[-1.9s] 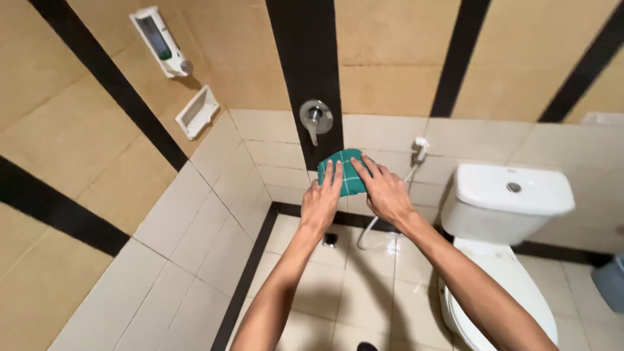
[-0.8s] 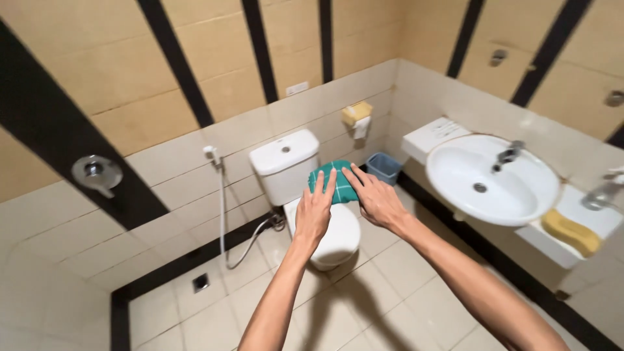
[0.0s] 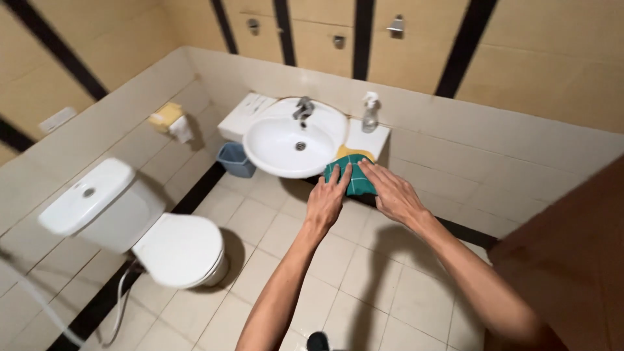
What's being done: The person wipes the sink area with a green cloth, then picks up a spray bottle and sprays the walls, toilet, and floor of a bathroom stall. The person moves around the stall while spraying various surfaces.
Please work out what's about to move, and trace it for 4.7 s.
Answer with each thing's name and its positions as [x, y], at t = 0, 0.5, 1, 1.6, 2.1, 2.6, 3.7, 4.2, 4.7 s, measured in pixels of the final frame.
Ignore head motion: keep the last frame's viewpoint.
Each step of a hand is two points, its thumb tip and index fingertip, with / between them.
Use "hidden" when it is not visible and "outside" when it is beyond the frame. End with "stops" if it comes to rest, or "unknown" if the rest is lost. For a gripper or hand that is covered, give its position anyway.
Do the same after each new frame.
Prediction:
green checked cloth: [351, 175] [385, 147] [374, 146] [352, 154] [343, 153] [343, 155] [344, 156] [349, 154] [349, 141]
left hand: [332, 194]/[347, 164] [370, 162]/[383, 137] [360, 152]/[374, 136] [349, 158]/[336, 151] [340, 154]/[323, 148] [340, 153]/[323, 150] [343, 153]/[325, 150] [348, 155]/[330, 150] [366, 135]/[347, 124]
right hand: [385, 195]/[362, 163] [410, 158]/[397, 133] [392, 153]/[379, 125] [366, 157]/[352, 141] [346, 152]/[342, 141] [342, 156]/[334, 145] [343, 157]/[336, 145] [349, 155]/[341, 143] [369, 128]/[367, 129]

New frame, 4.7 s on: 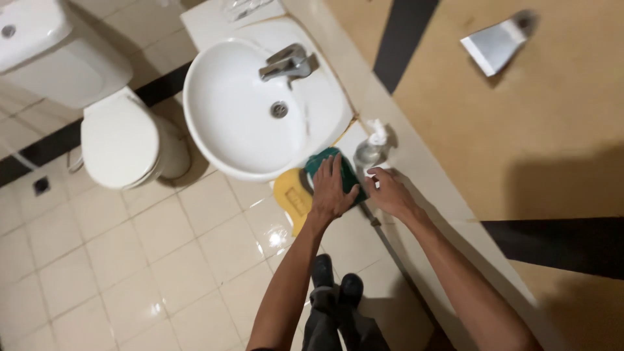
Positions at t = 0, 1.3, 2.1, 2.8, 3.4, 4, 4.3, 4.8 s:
green checked cloth: [334, 174] [330, 190] [330, 190] [330, 190] hidden hidden hidden hidden
clear spray bottle with white trigger: [372, 147] [366, 149] [239, 132] [55, 230] outside outside outside outside
left hand: [356, 188]/[336, 154] [369, 176]/[365, 138] [220, 206]/[199, 167] outside outside outside outside outside
right hand: [368, 179]/[371, 171] [373, 155]/[379, 145] [178, 228]/[183, 156] outside outside outside outside outside

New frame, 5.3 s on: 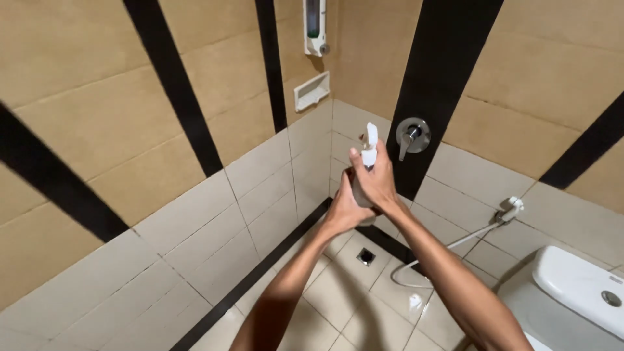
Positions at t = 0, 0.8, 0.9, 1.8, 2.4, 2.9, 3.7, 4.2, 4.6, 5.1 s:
clear spray bottle with white trigger: [366, 172] [333, 87] [330, 80] [331, 44] [335, 42] [344, 42] [312, 38] [345, 51] [388, 65] [405, 81]
left hand: [382, 208]/[358, 166] [331, 76]/[340, 64] [331, 70]/[339, 61] [342, 21]/[337, 14] [346, 20]/[340, 11] [355, 21]/[351, 12] [322, 13]/[317, 10] [356, 26]/[352, 17] [406, 40]/[400, 36] [424, 59]/[414, 56]
right hand: [352, 152]/[364, 137] [330, 77]/[353, 53] [317, 93]/[346, 58] [317, 62]/[328, 48] [322, 60]/[331, 47] [329, 61]/[338, 49] [298, 58]/[312, 35] [329, 70]/[342, 53] [367, 82]/[382, 65] [384, 98]/[399, 79]

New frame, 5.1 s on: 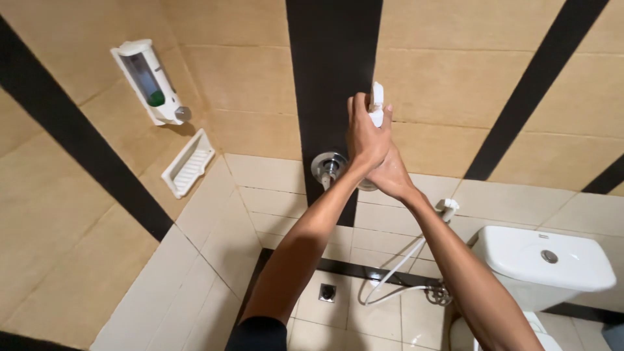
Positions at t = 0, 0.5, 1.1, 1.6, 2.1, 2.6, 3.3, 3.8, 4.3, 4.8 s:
clear spray bottle with white trigger: [373, 137] [365, 150] [300, 173] [253, 175] [231, 170] [235, 173] [232, 162] [238, 158] [263, 159] [240, 127]
left hand: [391, 105]/[374, 102] [379, 120]/[363, 109] [308, 142]/[297, 142] [261, 146]/[252, 144] [233, 140]/[222, 140] [237, 145]/[226, 140] [228, 132]/[217, 130] [238, 127]/[225, 122] [269, 124]/[255, 122] [244, 92]/[232, 85]
right hand: [354, 165]/[361, 133] [350, 177]/[357, 146] [289, 198]/[297, 168] [240, 200]/[250, 174] [223, 198]/[230, 170] [229, 200]/[238, 170] [229, 191]/[235, 160] [232, 188]/[242, 155] [251, 185]/[262, 155] [228, 156]/[241, 124]

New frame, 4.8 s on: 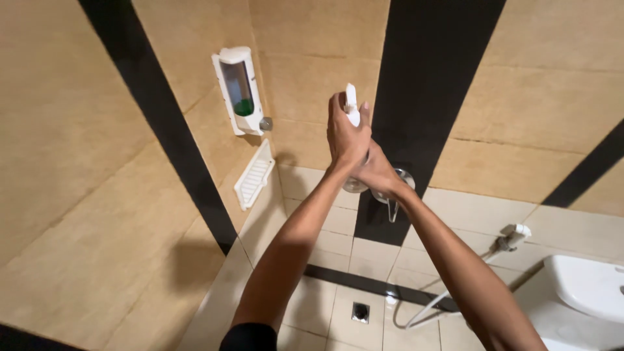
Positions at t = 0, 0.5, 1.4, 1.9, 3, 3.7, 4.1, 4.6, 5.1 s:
clear spray bottle with white trigger: [353, 138] [327, 120] [363, 114] [346, 68] [378, 57] [454, 64] [457, 76] [423, 130] [421, 147]
left hand: [366, 103]/[350, 95] [335, 76]/[322, 81] [383, 69]/[361, 73] [361, 14]/[342, 14] [399, 1]/[379, 2] [505, 13]/outside [499, 26]/[470, 13] [459, 95]/[428, 83] [445, 112]/[424, 101]
right hand: [340, 168]/[347, 135] [315, 150]/[321, 114] [348, 144]/[356, 107] [330, 105]/[339, 63] [354, 90]/[364, 51] [422, 98]/[436, 59] [429, 111]/[438, 74] [403, 157]/[414, 122] [403, 173]/[409, 142]

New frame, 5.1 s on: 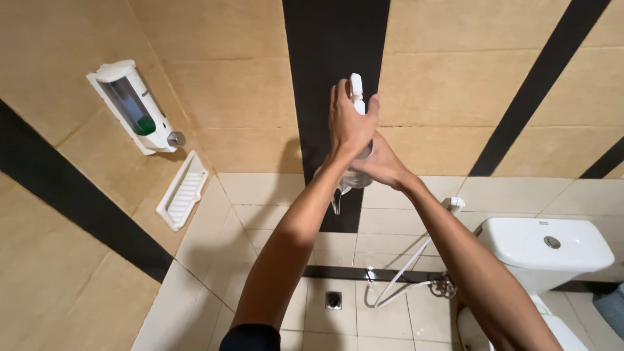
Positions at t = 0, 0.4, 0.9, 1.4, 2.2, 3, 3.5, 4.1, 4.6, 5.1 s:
clear spray bottle with white trigger: [359, 135] [356, 168] [365, 159] [413, 129] [505, 71] [570, 77] [517, 108] [458, 127] [495, 128] [510, 141]
left hand: [376, 96]/[355, 86] [372, 135]/[352, 127] [377, 130]/[364, 119] [436, 94]/[422, 76] [547, 17]/[521, 12] [613, 30]/[607, 12] [548, 68]/[529, 55] [477, 84]/[463, 88] [522, 91]/[504, 74] [537, 104]/[520, 102]
right hand: [343, 163]/[348, 130] [343, 194]/[349, 161] [349, 185]/[357, 155] [390, 156]/[408, 117] [474, 106]/[477, 72] [532, 108]/[538, 80] [493, 136]/[491, 108] [440, 154]/[437, 129] [472, 155]/[468, 134] [490, 164]/[491, 138]

